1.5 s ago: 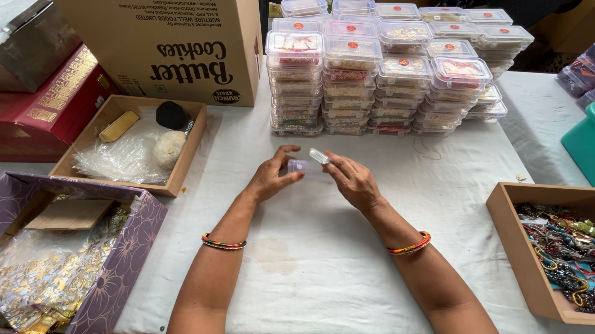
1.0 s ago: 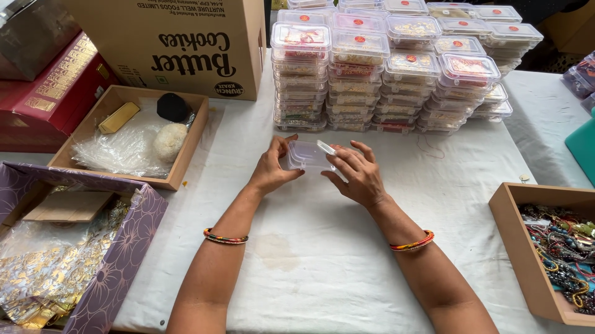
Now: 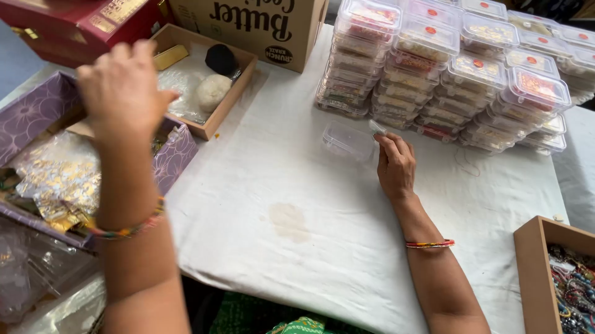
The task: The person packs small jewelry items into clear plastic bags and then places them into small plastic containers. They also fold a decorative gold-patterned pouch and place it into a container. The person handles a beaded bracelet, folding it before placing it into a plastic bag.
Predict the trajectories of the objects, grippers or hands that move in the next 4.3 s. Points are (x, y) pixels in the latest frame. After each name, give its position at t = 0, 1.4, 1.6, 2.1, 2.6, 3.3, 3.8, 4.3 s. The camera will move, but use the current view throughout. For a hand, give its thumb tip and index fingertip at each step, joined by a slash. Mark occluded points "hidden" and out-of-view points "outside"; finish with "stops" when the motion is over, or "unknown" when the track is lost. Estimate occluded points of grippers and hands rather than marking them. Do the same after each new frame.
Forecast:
small jewelry packet in clear plastic: (377, 128) (364, 136) (392, 137) (398, 121) (343, 144) (346, 151) (328, 169) hidden
gold-patterned drawstring pouch: (63, 172) (227, 159) (345, 116) (342, 137) (326, 124) (325, 128) (330, 130) (315, 139)
left hand: (182, 96)/(145, 58) (246, 118)/(249, 120) (327, 130)/(330, 125) (337, 175)/(337, 158) (338, 163)/(333, 153) (332, 159)/(331, 158) (322, 146)/(322, 143) (338, 176)/(348, 154)
right hand: (381, 143)/(377, 136) (360, 160)/(368, 144) (381, 154)/(391, 141) (387, 143)/(393, 127) (346, 162)/(350, 150) (353, 163)/(349, 155) (338, 177)/(341, 177) (347, 170)/(345, 164)

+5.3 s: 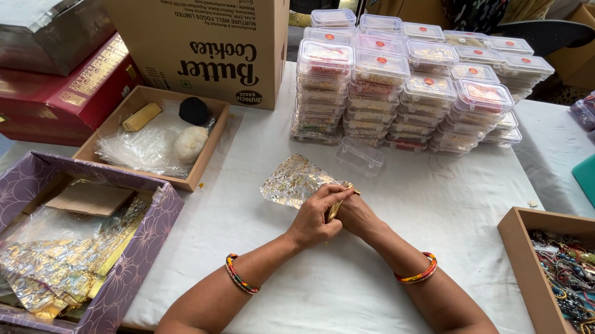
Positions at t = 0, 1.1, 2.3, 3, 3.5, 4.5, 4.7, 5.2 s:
gold-patterned drawstring pouch: (301, 184) (309, 192) (314, 192) (313, 184) (330, 161) (328, 174) (326, 174) (327, 149)
left hand: (334, 220)/(353, 189) (276, 166)/(283, 141) (288, 174)/(297, 171) (299, 208)/(308, 167) (304, 174)/(305, 167) (295, 170)/(297, 166) (292, 168)/(297, 165) (291, 163)/(293, 154)
right hand: (334, 211)/(331, 208) (307, 215)/(305, 192) (314, 239)/(311, 230) (343, 188)/(337, 183) (353, 175)/(380, 132) (364, 167)/(360, 165) (364, 163)/(360, 165) (361, 165)/(360, 154)

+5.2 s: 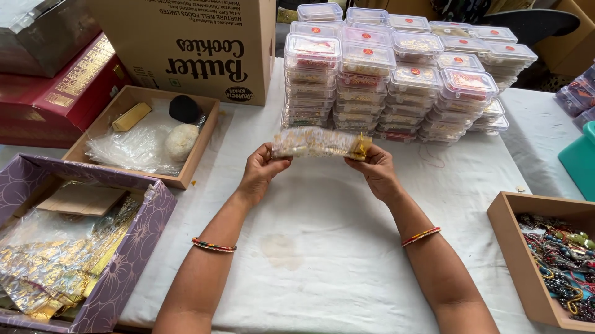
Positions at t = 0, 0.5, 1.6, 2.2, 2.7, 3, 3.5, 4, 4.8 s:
gold-patterned drawstring pouch: (320, 144) (319, 154) (344, 170) (301, 174) (297, 176) (310, 178) (316, 169) (324, 172) (323, 170)
left hand: (284, 159)/(286, 151) (296, 173)/(292, 159) (336, 202)/(326, 171) (294, 167)/(298, 158) (293, 166)/(293, 158) (294, 161)/(304, 167) (312, 174)/(298, 147) (317, 165)/(320, 159) (305, 156)/(315, 160)
right hand: (353, 159)/(352, 148) (355, 154)/(353, 149) (360, 145)/(364, 138) (308, 197)/(313, 194) (323, 177)/(318, 165) (318, 180)/(317, 171) (326, 171)/(320, 165) (334, 166)/(330, 159) (329, 180)/(332, 169)

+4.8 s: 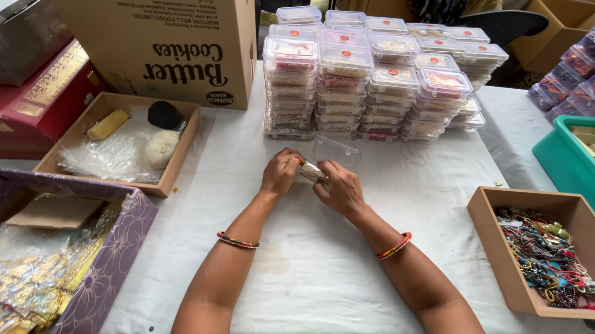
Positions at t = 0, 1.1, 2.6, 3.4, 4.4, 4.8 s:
small clear plastic container with hinged lid: (336, 151) (323, 164) (321, 166) (307, 157) (306, 171) (306, 170)
left hand: (294, 158)/(304, 162) (299, 177)/(315, 152) (306, 182)/(316, 156) (296, 170)/(298, 140) (302, 189)/(295, 152) (296, 195)/(299, 172)
right hand: (319, 182)/(321, 171) (329, 173)/(329, 157) (320, 192)/(329, 180) (307, 145)/(335, 122) (320, 173)/(313, 155) (314, 178)/(313, 172)

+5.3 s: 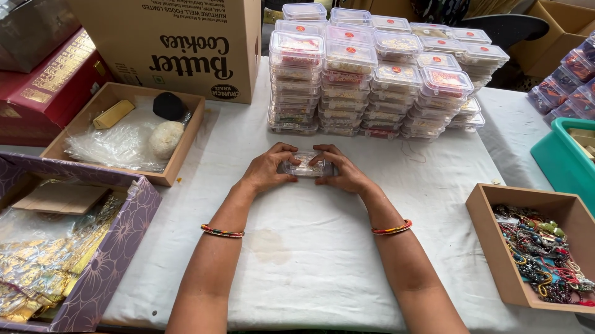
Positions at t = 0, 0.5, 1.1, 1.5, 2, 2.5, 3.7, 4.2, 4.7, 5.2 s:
small clear plastic container with hinged lid: (307, 164) (308, 165) (306, 165) (352, 101) (404, 65) (401, 59) stops
gold-patterned drawstring pouch: (306, 165) (308, 166) (306, 166) (352, 103) (404, 67) (400, 60) stops
left hand: (296, 185)/(297, 166) (300, 188)/(301, 156) (300, 181)/(298, 156) (295, 158)/(288, 132) (298, 159)/(291, 156) (299, 164)/(291, 157) (296, 175)/(292, 162) stops
right hand: (315, 186)/(310, 165) (315, 193)/(309, 153) (313, 184)/(312, 153) (360, 122)/(371, 113) (414, 80)/(423, 62) (416, 89)/(412, 63) (518, 243)/(524, 233) (584, 222)/(586, 221) unknown

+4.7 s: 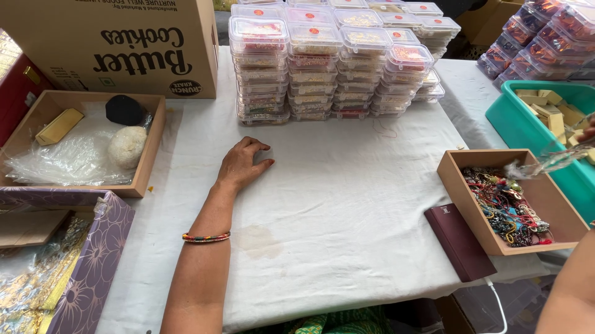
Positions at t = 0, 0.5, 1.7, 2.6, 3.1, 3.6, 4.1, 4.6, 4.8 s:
tangled bunch of red and blue cord bracelets: hidden hidden (325, 164) (347, 159) (369, 154) (501, 185) hidden hidden hidden
dark beaded bracelet with red tassel: hidden hidden (274, 180) (213, 150) (221, 140) (262, 138) (294, 174) (291, 167) (295, 155)
left hand: (272, 162)/(267, 150) (271, 162)/(266, 150) (285, 179)/(284, 173) (198, 128)/(197, 127) (218, 129)/(218, 129) (263, 137)/(263, 135) (282, 155)/(283, 153) (278, 148)/(275, 145) (284, 148)/(282, 149)

